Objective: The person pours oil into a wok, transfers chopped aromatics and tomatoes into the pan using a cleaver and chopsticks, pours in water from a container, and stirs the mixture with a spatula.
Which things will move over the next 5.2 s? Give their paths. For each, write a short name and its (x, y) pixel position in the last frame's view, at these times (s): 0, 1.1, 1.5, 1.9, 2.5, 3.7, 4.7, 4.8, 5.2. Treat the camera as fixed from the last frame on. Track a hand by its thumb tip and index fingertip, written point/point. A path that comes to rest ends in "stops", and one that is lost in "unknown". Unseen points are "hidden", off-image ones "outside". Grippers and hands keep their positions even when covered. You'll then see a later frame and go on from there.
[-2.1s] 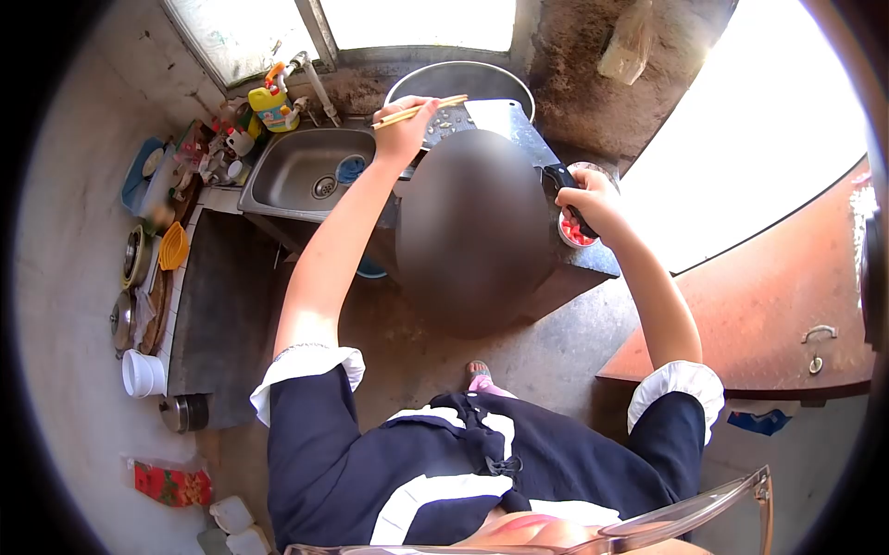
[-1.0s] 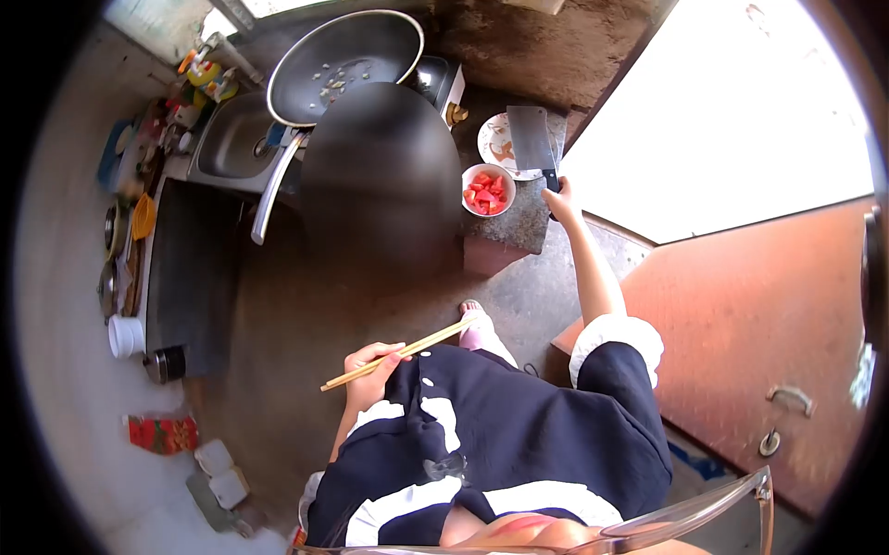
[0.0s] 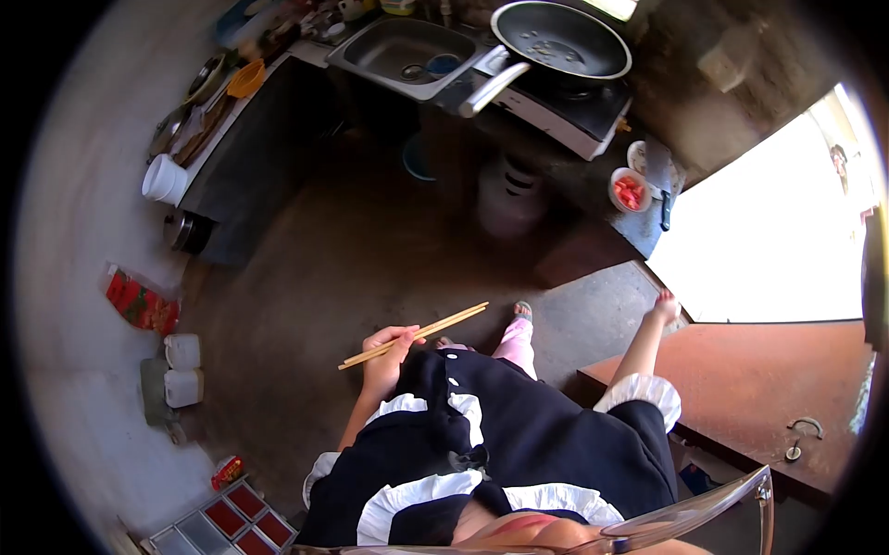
pair of wooden chopsticks: (414, 336) (188, 170) (189, 110) (205, 76) (213, 64) (259, 77) (361, 45) (361, 45) (359, 51)
metal spatula with wooden handle: hidden hidden (223, 5) outside outside (245, 1) outside outside outside
left hand: (410, 332)/(418, 329) (187, 166)/(194, 165) (187, 107)/(193, 110) (203, 75)/(209, 77) (211, 62)/(216, 64) (261, 72)/(264, 80) (365, 40)/(370, 49) stops
right hand: (672, 293)/(670, 292) (226, 127)/(226, 129) (237, 52)/(239, 47) outside outside (253, 76)/(262, 71) (515, 4)/(524, 8) outside/(528, 3) (512, 9)/(528, 10)

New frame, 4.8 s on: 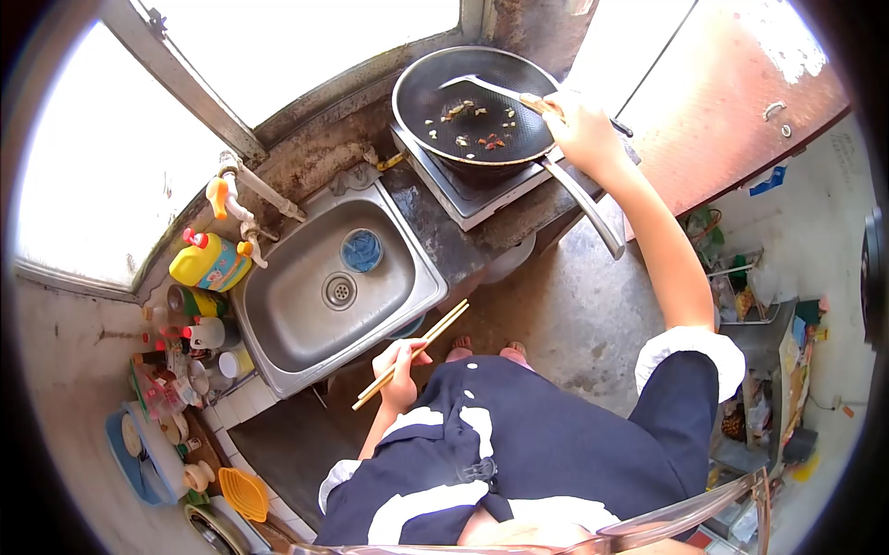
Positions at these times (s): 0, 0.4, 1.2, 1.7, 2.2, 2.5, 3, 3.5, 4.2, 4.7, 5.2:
pair of wooden chopsticks: (411, 354) (432, 361) (428, 369) (430, 363) (439, 360) (444, 358) (502, 350) (597, 366) (590, 366) (579, 352) (616, 313)
metal spatula with wooden handle: (511, 94) (539, 122) (530, 112) (584, 144) (545, 119) (556, 136) (606, 143) (606, 133) (574, 104) (646, 154) (616, 146)
chopped aromatics: (469, 125) (480, 129) (474, 124) (485, 130) (482, 128) (482, 126) (492, 123) (484, 131) (469, 129) (495, 129) (470, 126)
left hand: (406, 346)/(424, 342) (428, 351)/(445, 348) (423, 361)/(439, 356) (425, 353)/(442, 350) (434, 351)/(451, 348) (442, 351)/(456, 345) (502, 341)/(510, 337) (594, 359)/(598, 353) (586, 359)/(590, 352) (577, 346)/(581, 340) (618, 303)/(619, 303)
right hand: (549, 113)/(550, 108) (575, 135)/(569, 120) (564, 128)/(560, 118) (633, 162)/(628, 145) (576, 139)/(574, 126) (596, 152)/(593, 141) (620, 157)/(615, 149) (614, 139)/(611, 132) (591, 118)/(588, 111) (663, 168)/(658, 159) (639, 182)/(632, 165)

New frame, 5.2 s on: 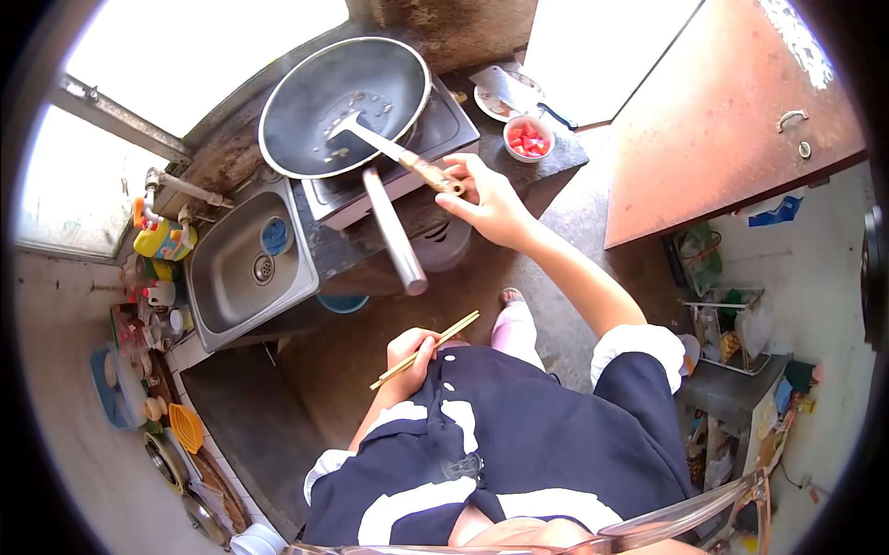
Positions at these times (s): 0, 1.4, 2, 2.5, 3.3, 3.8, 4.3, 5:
pair of wooden chopsticks: (425, 350) (358, 359) (199, 284) (205, 149) (193, 125) (157, 323) (210, 448) (279, 420)
metal spatula with wooden handle: (393, 150) (369, 135) (366, 141) (369, 156) (344, 181) (357, 198) (321, 245) (324, 211)
small white bowl: (528, 139) (400, 308) (274, 236) (280, 129) (293, 59) (163, 198) (232, 332) (322, 342)
chopped red tomatoes: (528, 140) (397, 306) (261, 243) (267, 137) (347, 129) stops
left hand: (429, 339)/(437, 339) (340, 330)/(365, 312) (188, 247)/(216, 238) (214, 130)/(228, 152) (244, 109)/(208, 93) (101, 290)/(135, 278) (180, 434)/(196, 421) (256, 401)/(276, 398)
right hand: (443, 194)/(447, 170) (445, 195)/(454, 165) (453, 162)/(475, 157) (460, 189)/(479, 185) (414, 218)/(442, 211) (405, 219)/(439, 215) (368, 281)/(404, 275) (388, 235)/(424, 219)

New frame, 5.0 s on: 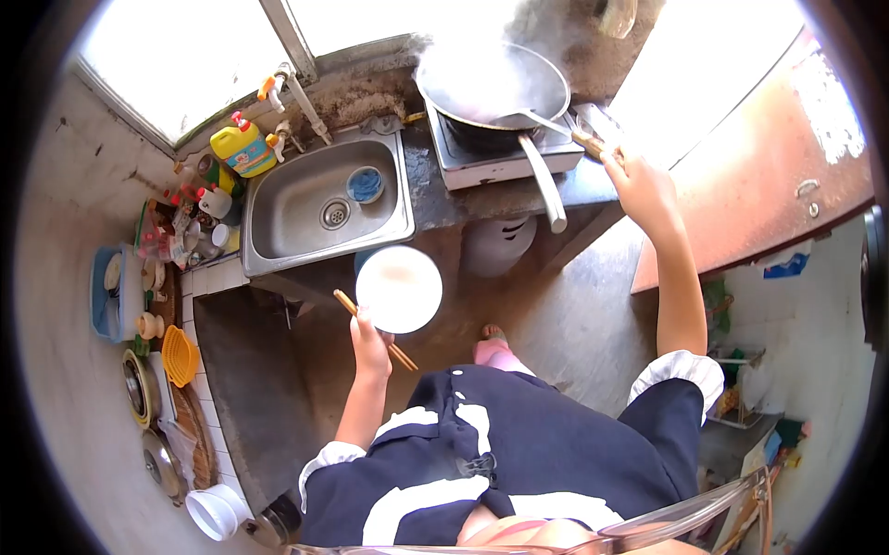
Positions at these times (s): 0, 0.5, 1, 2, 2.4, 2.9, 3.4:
pair of wooden chopsticks: (375, 330) (443, 329) (452, 349) (584, 251) (612, 204) stops
metal spatula with wooden handle: (558, 129) (563, 100) (569, 111) (612, 96) (616, 88) (605, 88) (587, 87)
small white bowl: (399, 289) (450, 287) (460, 305) (609, 237) (626, 182) (607, 171) (609, 170)
left hand: (359, 300)/(380, 306) (419, 305)/(440, 304) (431, 324)/(447, 320) (593, 237)/(589, 234) (617, 184)/(618, 195) (608, 177)/(602, 183) (614, 171)/(603, 178)
right hand: (607, 157)/(618, 162) (603, 120)/(610, 125) (613, 131)/(618, 133) (662, 121)/(659, 120) (663, 108)/(660, 107) (653, 107)/(651, 103) (636, 104)/(633, 100)

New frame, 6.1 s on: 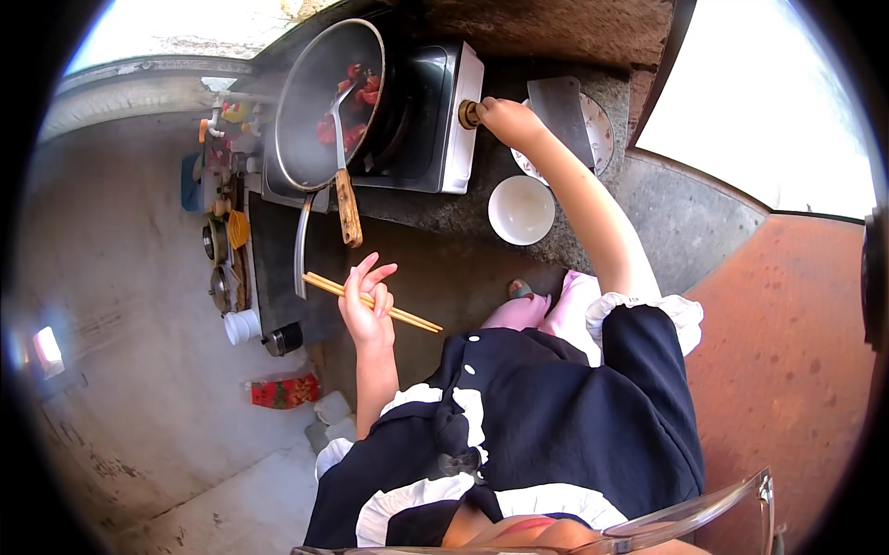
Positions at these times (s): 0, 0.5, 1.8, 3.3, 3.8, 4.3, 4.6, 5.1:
pair of wooden chopsticks: hidden (374, 301) (376, 307) (292, 274) stops
metal spatula with wooden handle: (340, 160) (340, 160) (340, 160) (280, 197) (282, 147) (280, 192) (291, 178) (280, 187)
chopped red tomatoes: (349, 110) (349, 110) (349, 110) (349, 110) (342, 115) (328, 126) (340, 120) (333, 127)
black wok with steel handle: (331, 105) (331, 105) (331, 105) (325, 112) (316, 117) stops
right hand: (492, 118)/(489, 114) (493, 119)/(491, 117) (493, 120)/(489, 114) (262, 264)/(275, 258) (267, 193)/(280, 189) (262, 266)/(277, 253) (277, 243)/(290, 227) (265, 250)/(276, 234)

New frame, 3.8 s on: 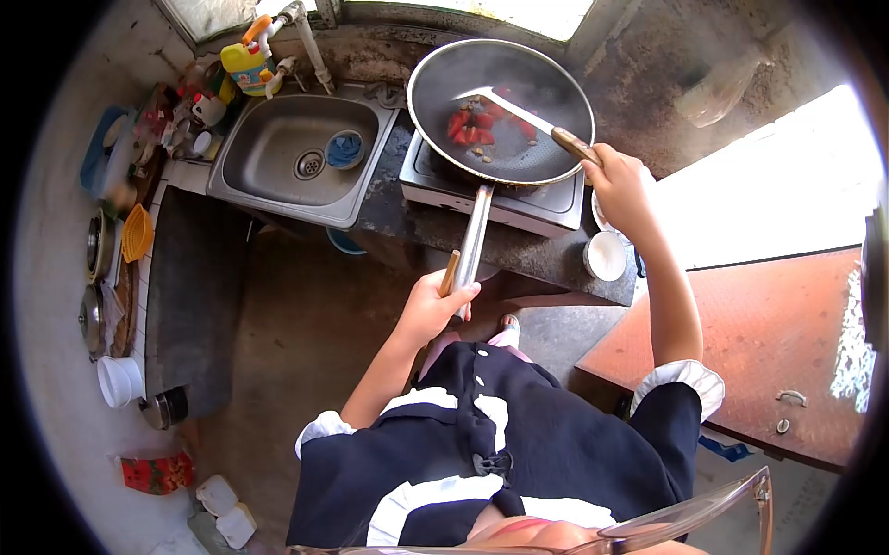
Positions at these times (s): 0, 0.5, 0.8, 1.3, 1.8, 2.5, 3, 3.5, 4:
metal spatula with wooden handle: (539, 122) (613, 173) (582, 164) (576, 164) (574, 179) (612, 160) (578, 125) (596, 175) (572, 174)
chopped red tomatoes: (482, 123) (497, 127) (495, 128) (491, 130) (495, 125) (493, 131) (487, 123) (492, 141) (486, 128)
right hand: (591, 164)/(602, 169) (672, 235)/(674, 230) (635, 220)/(639, 213) (630, 222)/(633, 212) (633, 234)/(636, 222) (664, 212)/(666, 198) (627, 170)/(626, 163) (656, 228)/(654, 221) (615, 233)/(624, 221)

